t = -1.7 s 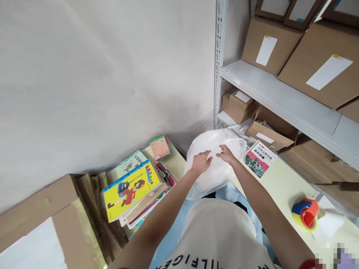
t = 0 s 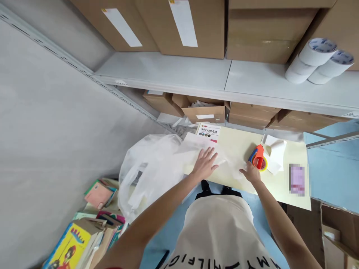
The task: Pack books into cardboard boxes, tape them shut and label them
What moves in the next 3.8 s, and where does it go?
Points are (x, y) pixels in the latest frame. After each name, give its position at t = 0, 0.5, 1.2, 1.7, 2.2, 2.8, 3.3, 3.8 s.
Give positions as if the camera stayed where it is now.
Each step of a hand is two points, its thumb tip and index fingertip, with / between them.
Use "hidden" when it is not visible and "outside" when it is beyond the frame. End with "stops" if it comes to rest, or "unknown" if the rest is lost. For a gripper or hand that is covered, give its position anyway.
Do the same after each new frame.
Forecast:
translucent white foam wrapping sheet: (219, 160) (221, 158) (220, 167) (205, 163) (205, 163) (205, 163) (205, 163) (213, 166)
white and pink book with Chinese title: (208, 137) (208, 137) (208, 137) (206, 139) (206, 138) (216, 131) (233, 172) (235, 171)
left hand: (214, 164)/(216, 152) (215, 174)/(214, 159) (214, 181)/(207, 171) (202, 145)/(200, 141) (196, 142)/(197, 138) (201, 137)/(200, 131) (223, 173)/(221, 168) (225, 182)/(227, 168)
right hand: (241, 169)/(244, 165) (238, 173)/(238, 161) (235, 186)/(239, 184) (216, 150)/(219, 147) unknown

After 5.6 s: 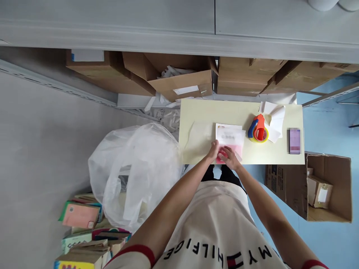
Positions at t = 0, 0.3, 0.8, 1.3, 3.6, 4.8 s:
translucent white foam wrapping sheet: (216, 140) (219, 141) (223, 140) (232, 141) (189, 116) (193, 175)
white and pink book with Chinese title: (229, 143) (229, 142) (232, 142) (237, 144) (187, 114) (193, 175)
left hand: (220, 141)/(220, 145) (218, 141)/(217, 146) (238, 159)/(237, 153) (234, 154)/(232, 145) (194, 134)/(186, 126) (178, 253)/(171, 240)
right hand: (217, 153)/(218, 148) (226, 187)/(223, 181) (235, 152)/(239, 146) (240, 151)/(242, 148) unknown

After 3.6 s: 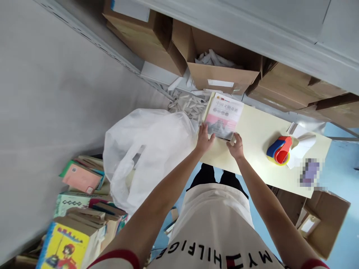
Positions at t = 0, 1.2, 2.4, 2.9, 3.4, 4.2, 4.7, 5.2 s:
translucent white foam wrapping sheet: (223, 119) (223, 194) stops
white and pink book with Chinese title: (223, 117) (223, 194) (223, 194) (223, 194) (223, 194) (223, 194) hidden hidden
left hand: (215, 135)/(209, 124) (172, 252)/(168, 236) outside outside unknown

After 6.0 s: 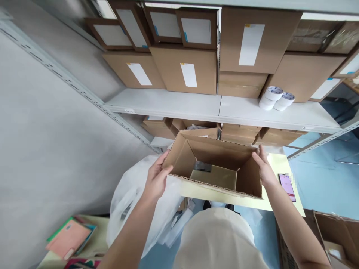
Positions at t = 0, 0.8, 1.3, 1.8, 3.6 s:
brown cardboard box with white labels: (213, 165) (223, 162) (217, 166) (216, 158) (213, 162)
left hand: (174, 164)/(172, 149) (177, 179)/(192, 165) (188, 161)/(182, 153) (193, 158)/(182, 141) (192, 158)/(179, 141)
right hand: (252, 151)/(259, 142) (249, 134)/(253, 135) (257, 163)/(258, 147) (242, 152)/(249, 137) (238, 153)/(244, 137)

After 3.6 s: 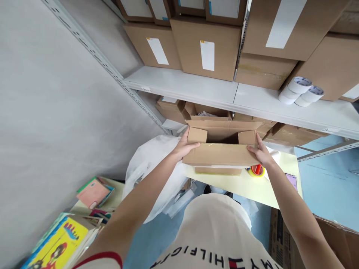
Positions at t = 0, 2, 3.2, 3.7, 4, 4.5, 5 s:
brown cardboard box with white labels: (220, 149) (226, 139) (248, 155) (251, 156) (251, 157) (247, 164) (242, 160)
blue and orange tape dispenser: (257, 170) hidden (309, 163) (317, 152) (274, 144) (270, 151) (262, 154)
left hand: (201, 143)/(190, 124) (211, 158)/(208, 132) (221, 170)/(227, 145) (223, 171)/(231, 146) (225, 172)/(232, 145) (223, 175)/(231, 150) (222, 166)/(227, 151)

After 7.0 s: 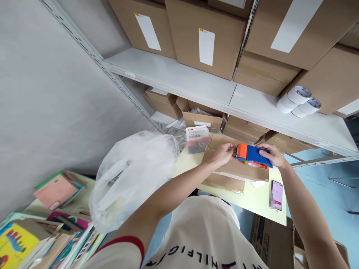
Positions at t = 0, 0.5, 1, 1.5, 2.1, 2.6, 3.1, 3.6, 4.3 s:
brown cardboard box with white labels: (233, 165) (233, 165) (236, 165) (238, 165) (248, 159) (237, 156) (238, 158) (243, 160) (239, 166)
blue and orange tape dispenser: (254, 155) (260, 154) (259, 158) (262, 159) (279, 165) (276, 168) (273, 178) (269, 187) (267, 197)
left hand: (238, 148)/(236, 151) (203, 142)/(203, 145) unknown
right hand: (258, 151)/(255, 151) (261, 149)/(260, 150) (260, 153)/(260, 154) (260, 154)/(258, 154) (278, 163)/(275, 163) (274, 167)/(270, 168) unknown

